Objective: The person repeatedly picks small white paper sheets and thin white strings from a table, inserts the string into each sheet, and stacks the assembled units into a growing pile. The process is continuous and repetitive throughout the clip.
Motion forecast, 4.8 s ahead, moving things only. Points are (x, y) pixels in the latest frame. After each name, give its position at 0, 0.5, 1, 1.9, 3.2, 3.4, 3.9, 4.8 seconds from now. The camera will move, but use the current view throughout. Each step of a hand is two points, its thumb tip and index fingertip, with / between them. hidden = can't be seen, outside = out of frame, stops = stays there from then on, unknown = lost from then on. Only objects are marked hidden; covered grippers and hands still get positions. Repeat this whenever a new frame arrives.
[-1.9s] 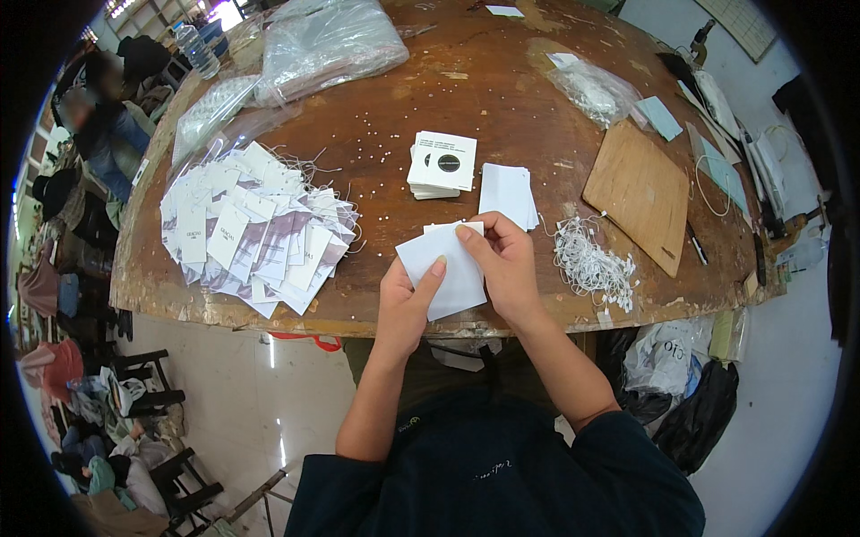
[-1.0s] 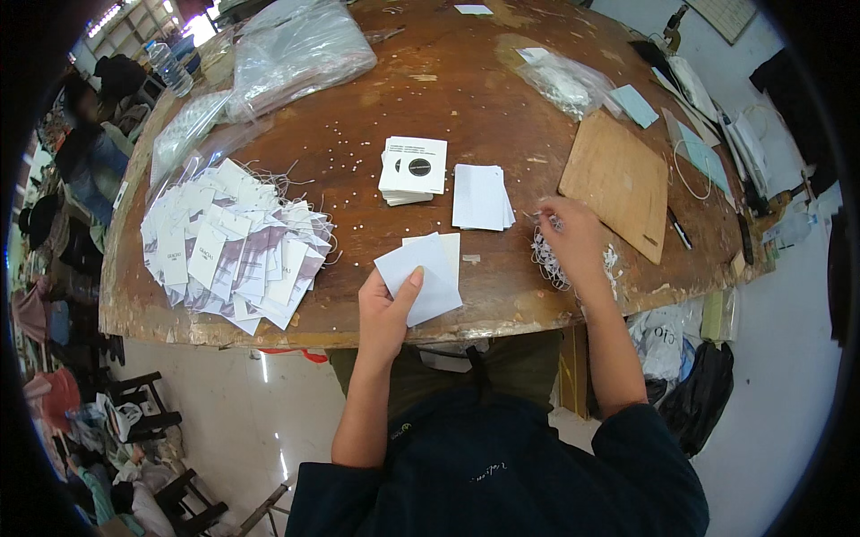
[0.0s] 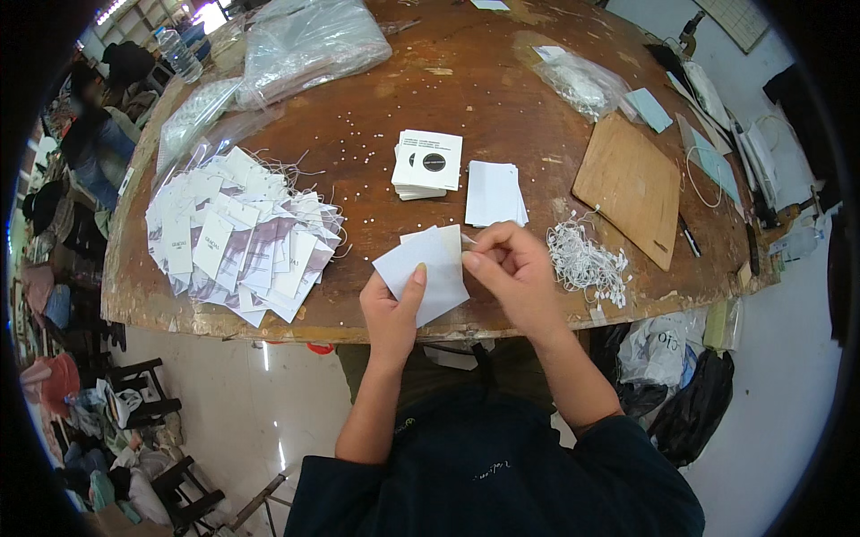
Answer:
bunch of white tag cards: (425, 273) (419, 277) (430, 264) (220, 235) stops
printed tag card with black circle: (437, 160) (437, 160) (437, 160) (436, 160) (393, 264) (392, 264) hidden hidden
blank white paper sheet: (494, 193) (494, 193) (494, 193) (494, 193) (485, 197) (431, 258) (415, 271) (413, 273)
thin white string: (468, 242) (443, 245) (436, 245) hidden hidden hidden hidden hidden
left hand: (418, 268)/(415, 251) (423, 276)/(415, 256) (426, 283)/(424, 258) (296, 238)/(269, 209) (378, 256)/(386, 233) (378, 251)/(393, 230) (403, 257)/(412, 243) (409, 261)/(414, 247)
right hand: (477, 251)/(482, 250) (447, 253)/(449, 249) (444, 242)/(441, 242) (447, 196)/(452, 141) (490, 233)/(493, 174) (455, 291)/(435, 215) (440, 230)/(432, 227) (433, 227)/(432, 231)

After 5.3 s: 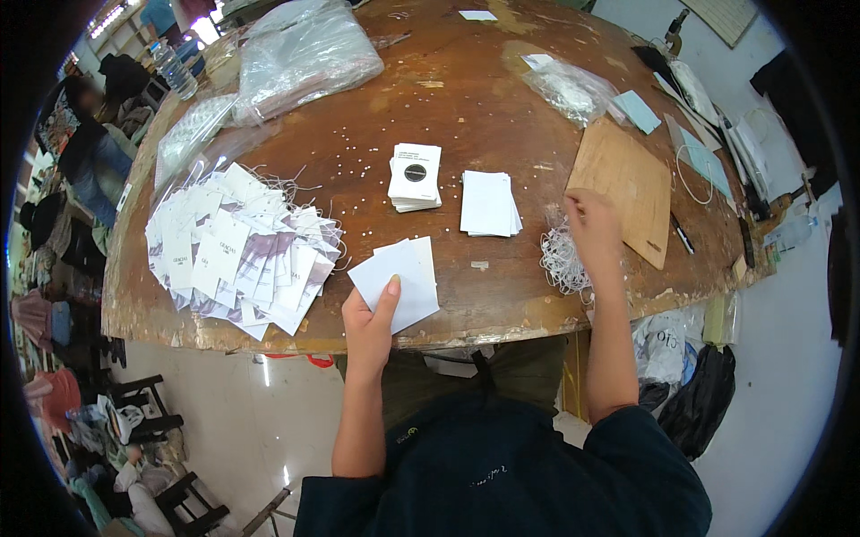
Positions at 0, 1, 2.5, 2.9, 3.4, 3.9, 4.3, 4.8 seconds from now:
printed tag card with black circle: hidden hidden hidden hidden hidden (349, 267) (259, 268) (259, 268)
blank white paper sheet: (398, 285) (402, 289) (430, 324) (411, 308) (428, 293) hidden hidden hidden
blank white paper sheet: (488, 203) (488, 203) (488, 203) (488, 203) (488, 203) (488, 203) (486, 197) (430, 259)
thin white string: hidden (560, 194) (489, 276) (447, 281) (436, 282) hidden hidden hidden
left hand: (393, 278)/(393, 266) (398, 284)/(399, 270) (428, 321)/(432, 297) (411, 304)/(410, 286) (423, 311)/(421, 283) (347, 285)/(348, 262) (367, 222)/(343, 195) (415, 248)/(429, 234)
right hand: (565, 201)/(569, 195) (548, 191)/(549, 183) (514, 241)/(508, 265) (451, 280)/(451, 278) (441, 277)/(440, 276) (473, 191)/(482, 193) (489, 237)/(492, 185) (451, 282)/(445, 210)

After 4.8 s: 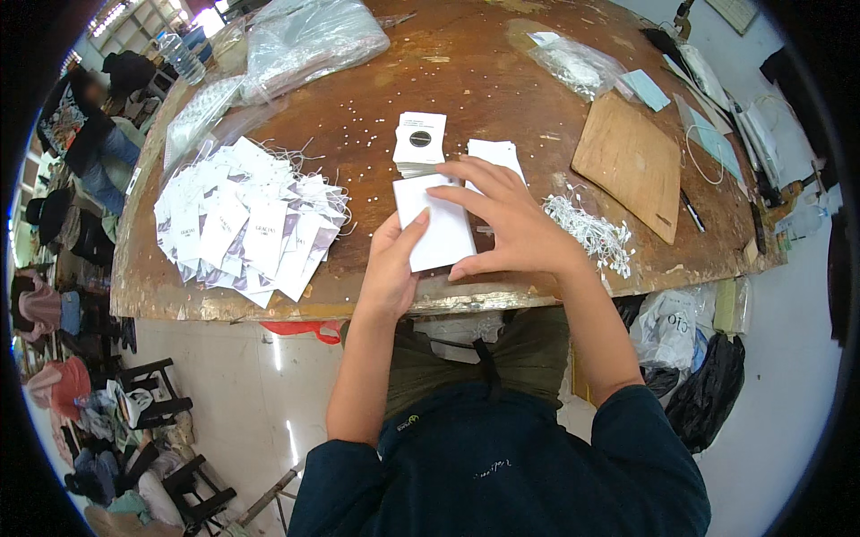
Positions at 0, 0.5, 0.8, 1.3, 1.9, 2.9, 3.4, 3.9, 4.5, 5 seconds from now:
blank white paper sheet: (435, 223) (381, 243) (383, 243) (381, 245) (387, 247) (411, 244) (405, 243) (409, 244) (414, 248) (418, 252)
printed tag card with black circle: (421, 138) (423, 138) (423, 138) (421, 138) (414, 213) (450, 226) (450, 238) (455, 235) (457, 238) (459, 243)
left hand: (420, 211)/(434, 199) (370, 240)/(379, 225) (373, 239)/(379, 224) (371, 239)/(379, 224) (372, 238)/(376, 226) (407, 238)/(400, 235) (409, 239)/(404, 228) (412, 236)/(407, 228) (416, 240)/(410, 232) (419, 242)/(421, 232)
right hand: (457, 246)/(450, 174) (425, 134)/(452, 123) (426, 134)/(453, 119) (418, 169)/(433, 127) (435, 257)/(414, 177) (440, 221)/(438, 222) (455, 215)/(443, 225) (450, 218)/(438, 220) (446, 221)/(436, 222) (463, 225)/(457, 219)

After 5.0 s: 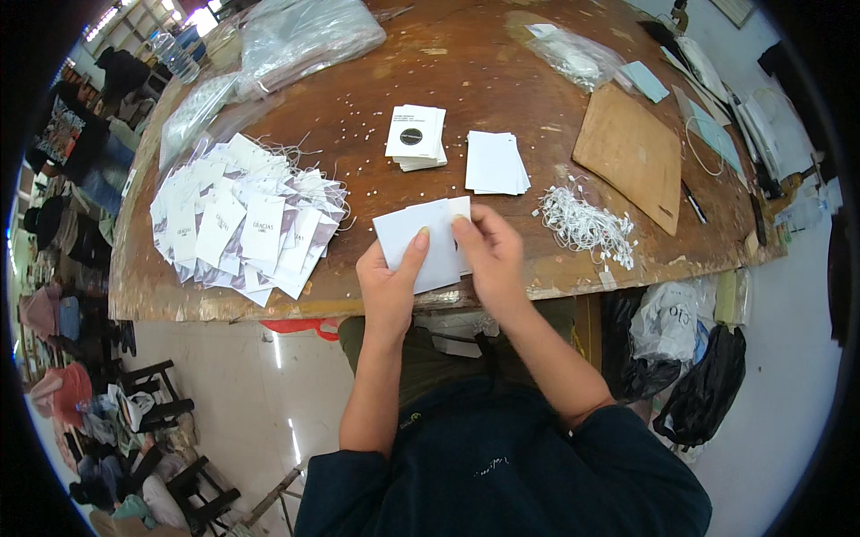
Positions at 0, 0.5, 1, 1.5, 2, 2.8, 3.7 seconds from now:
blank white paper sheet: (419, 246) (418, 264) (411, 249) (410, 260) (413, 257) hidden hidden
printed tag card with black circle: (461, 236) (459, 256) (445, 248) (449, 244) (376, 235) (269, 225) (269, 225)
thin white string: hidden (557, 195) (519, 203) (469, 214) (433, 227) hidden hidden
left hand: (420, 236)/(422, 226) (422, 252)/(424, 240) (401, 240)/(409, 229) (410, 247)/(408, 238) (418, 260)/(411, 251) (384, 172)/(355, 145) (424, 132)/(386, 108)
right hand: (465, 218)/(459, 211) (542, 193)/(537, 182) (473, 245)/(463, 228) (481, 220)/(486, 224) (431, 230)/(435, 225) (483, 193)/(489, 144) (485, 191)/(491, 149)

